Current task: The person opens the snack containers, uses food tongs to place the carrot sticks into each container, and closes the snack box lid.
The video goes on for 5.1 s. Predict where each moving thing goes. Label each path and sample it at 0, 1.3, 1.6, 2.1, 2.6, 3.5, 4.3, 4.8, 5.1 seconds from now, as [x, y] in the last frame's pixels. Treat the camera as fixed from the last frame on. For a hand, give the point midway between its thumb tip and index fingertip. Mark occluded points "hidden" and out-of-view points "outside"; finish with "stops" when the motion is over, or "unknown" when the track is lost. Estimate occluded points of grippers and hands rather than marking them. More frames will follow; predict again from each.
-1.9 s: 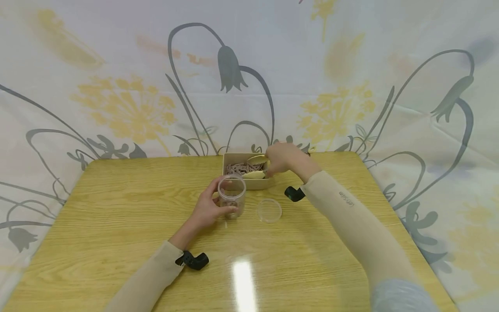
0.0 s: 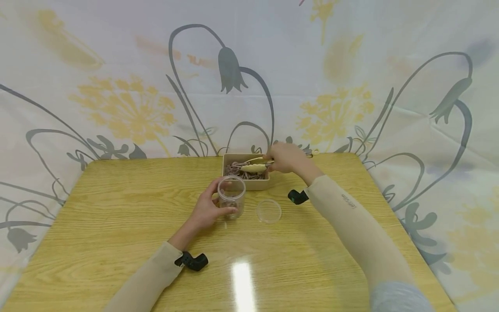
yellow-tipped food tongs: [267, 163] [276, 156] [277, 154] [275, 154] [275, 162] [273, 173] [271, 172] [266, 168] [262, 166]
bunch of brownish snack sticks: [237, 166] [239, 151] [240, 147] [236, 149] [232, 155] [228, 175] [230, 178] [229, 181] [228, 182]
right hand: [266, 166] [273, 158] [275, 156] [272, 156] [272, 163] [268, 176] [268, 177] [264, 175] [262, 173]

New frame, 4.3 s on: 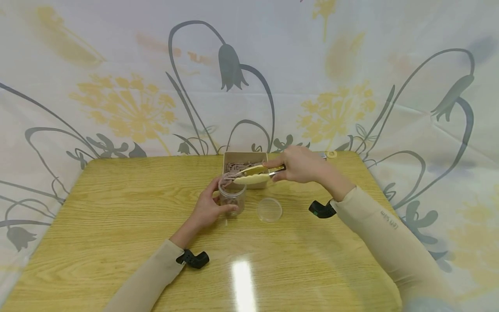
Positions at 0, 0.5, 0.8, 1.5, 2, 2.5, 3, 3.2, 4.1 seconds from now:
yellow-tipped food tongs: [271, 170] [267, 166] [263, 164] [255, 165] [246, 168] [249, 167] [258, 163] [265, 160] [270, 162]
bunch of brownish snack sticks: [231, 177] [229, 180] [229, 181] [229, 183] [229, 184] [231, 198] hidden hidden hidden
right hand: [269, 175] [265, 173] [262, 171] [257, 169] [252, 167] [255, 170] [259, 169] [264, 164] [268, 163]

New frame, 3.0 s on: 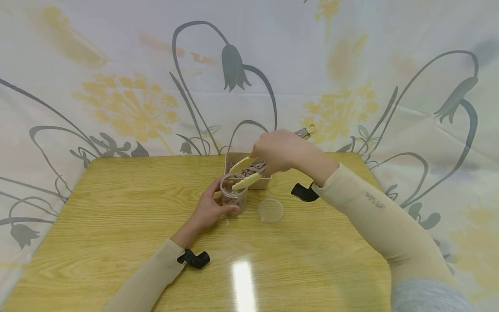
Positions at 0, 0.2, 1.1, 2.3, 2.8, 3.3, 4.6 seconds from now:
yellow-tipped food tongs: [260, 163] [267, 160] [271, 162] [265, 162] stops
right hand: [261, 169] [267, 165] [270, 163] [261, 164] [264, 166] [266, 161] [261, 163]

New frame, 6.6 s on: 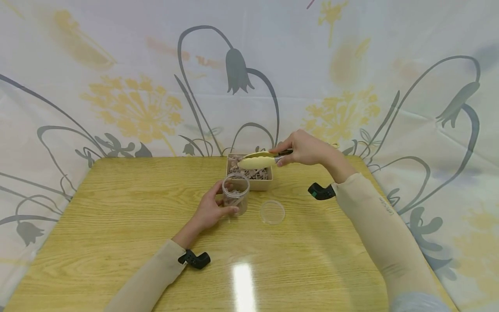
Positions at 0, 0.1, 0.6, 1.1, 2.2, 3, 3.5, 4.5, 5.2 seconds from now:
yellow-tipped food tongs: [277, 157] [277, 159] [273, 165] [266, 163] [248, 171] [267, 164] [279, 157] [266, 166] [269, 164]
bunch of brownish snack sticks: [236, 163] [236, 166] [233, 178] [232, 182] [233, 187] hidden hidden hidden hidden
right hand: [275, 160] [275, 161] [271, 169] [266, 169] [252, 174] [264, 168] [275, 158] [267, 172] [269, 169]

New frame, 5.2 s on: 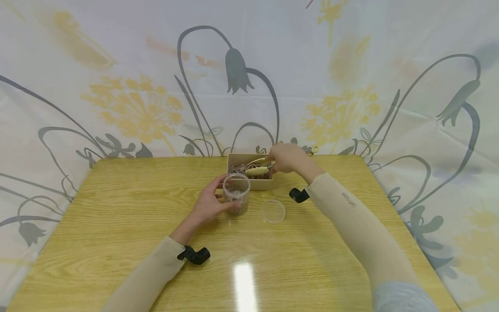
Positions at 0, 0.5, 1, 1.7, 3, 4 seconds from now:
bunch of brownish snack sticks: hidden hidden hidden [241, 171] [234, 171] [231, 181]

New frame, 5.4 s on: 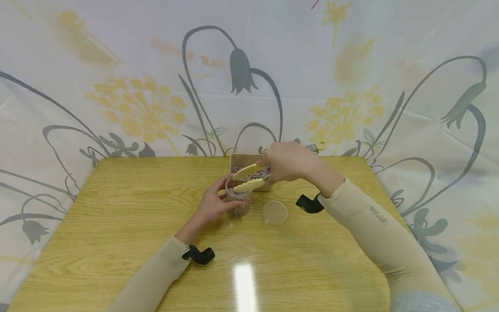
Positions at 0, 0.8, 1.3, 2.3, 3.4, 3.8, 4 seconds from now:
yellow-tipped food tongs: [268, 170] [282, 156] [275, 162] [264, 165] [267, 162] [272, 161] [273, 158]
right hand: [264, 177] [281, 158] [274, 164] [262, 168] [267, 165] [270, 163] [271, 161]

